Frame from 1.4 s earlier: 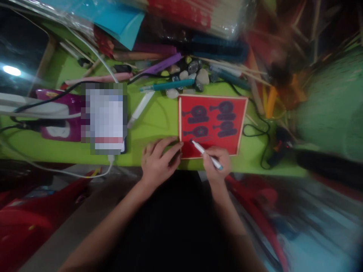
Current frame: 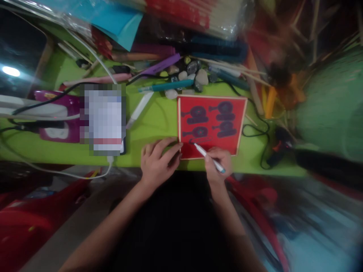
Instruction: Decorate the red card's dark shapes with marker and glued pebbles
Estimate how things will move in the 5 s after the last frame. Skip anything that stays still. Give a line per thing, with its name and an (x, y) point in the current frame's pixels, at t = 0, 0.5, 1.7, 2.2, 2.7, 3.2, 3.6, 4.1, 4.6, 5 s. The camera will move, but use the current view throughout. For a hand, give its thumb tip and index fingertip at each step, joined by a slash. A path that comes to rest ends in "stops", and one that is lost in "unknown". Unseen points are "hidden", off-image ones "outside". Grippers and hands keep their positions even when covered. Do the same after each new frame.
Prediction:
white marker with teal end: (209, 158) (208, 156) (209, 158) (210, 159) (212, 158) (213, 158) (216, 158) (220, 157) (218, 158) (213, 159)
right hand: (206, 155)/(208, 156) (205, 155)/(206, 155) (206, 155)/(208, 156) (206, 156)/(208, 157) (208, 156)/(210, 157) (211, 155)/(212, 156) (213, 155)/(214, 156) (219, 155)/(219, 156) (215, 155)/(217, 156) (211, 156)/(212, 157)

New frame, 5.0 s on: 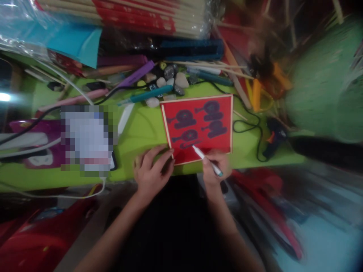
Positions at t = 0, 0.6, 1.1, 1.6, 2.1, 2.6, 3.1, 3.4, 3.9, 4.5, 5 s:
white marker with teal end: (207, 160) (213, 158) (219, 151) (227, 136) (232, 132) (227, 129) (227, 132) (226, 132) (222, 132) (227, 131) (227, 133)
red card with dark shapes: (199, 128) (199, 128) (199, 128) (200, 122) (202, 116) stops
left hand: (169, 158)/(172, 150) (169, 158)/(171, 151) (168, 157)/(172, 149) (172, 136)/(176, 122) (168, 104)/(170, 99) (240, 180)/(232, 174) (233, 169)/(227, 167) (234, 170)/(228, 167) stops
right hand: (205, 158)/(206, 158) (211, 156)/(212, 157) (218, 153)/(219, 147) (226, 139)/(225, 129) (228, 130)/(226, 122) (222, 129)/(220, 124) (220, 131)/(220, 130) (220, 130)/(220, 130) (218, 131)/(217, 131) (220, 130)/(220, 130) (220, 131)/(220, 132)

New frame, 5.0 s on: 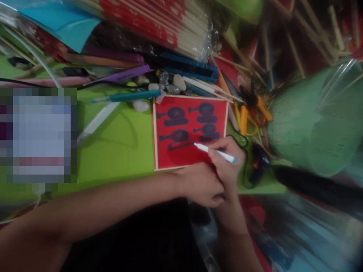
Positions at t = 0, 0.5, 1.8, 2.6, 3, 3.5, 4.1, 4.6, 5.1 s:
left hand: (221, 199)/(213, 192) (221, 199)/(213, 193) (150, 140)/(155, 122) stops

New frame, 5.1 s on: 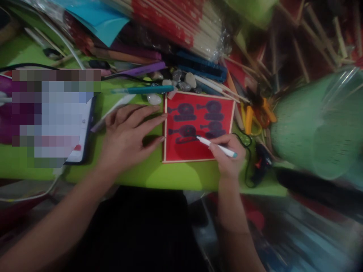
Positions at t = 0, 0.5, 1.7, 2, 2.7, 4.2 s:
white marker with teal end: (217, 147) (212, 147) (201, 149) (205, 148) (213, 148) (211, 150)
right hand: (211, 144)/(211, 144) (206, 145)/(206, 145) (195, 148)/(194, 145) (200, 147)/(199, 146) (207, 145)/(207, 145) (206, 146)/(205, 147)

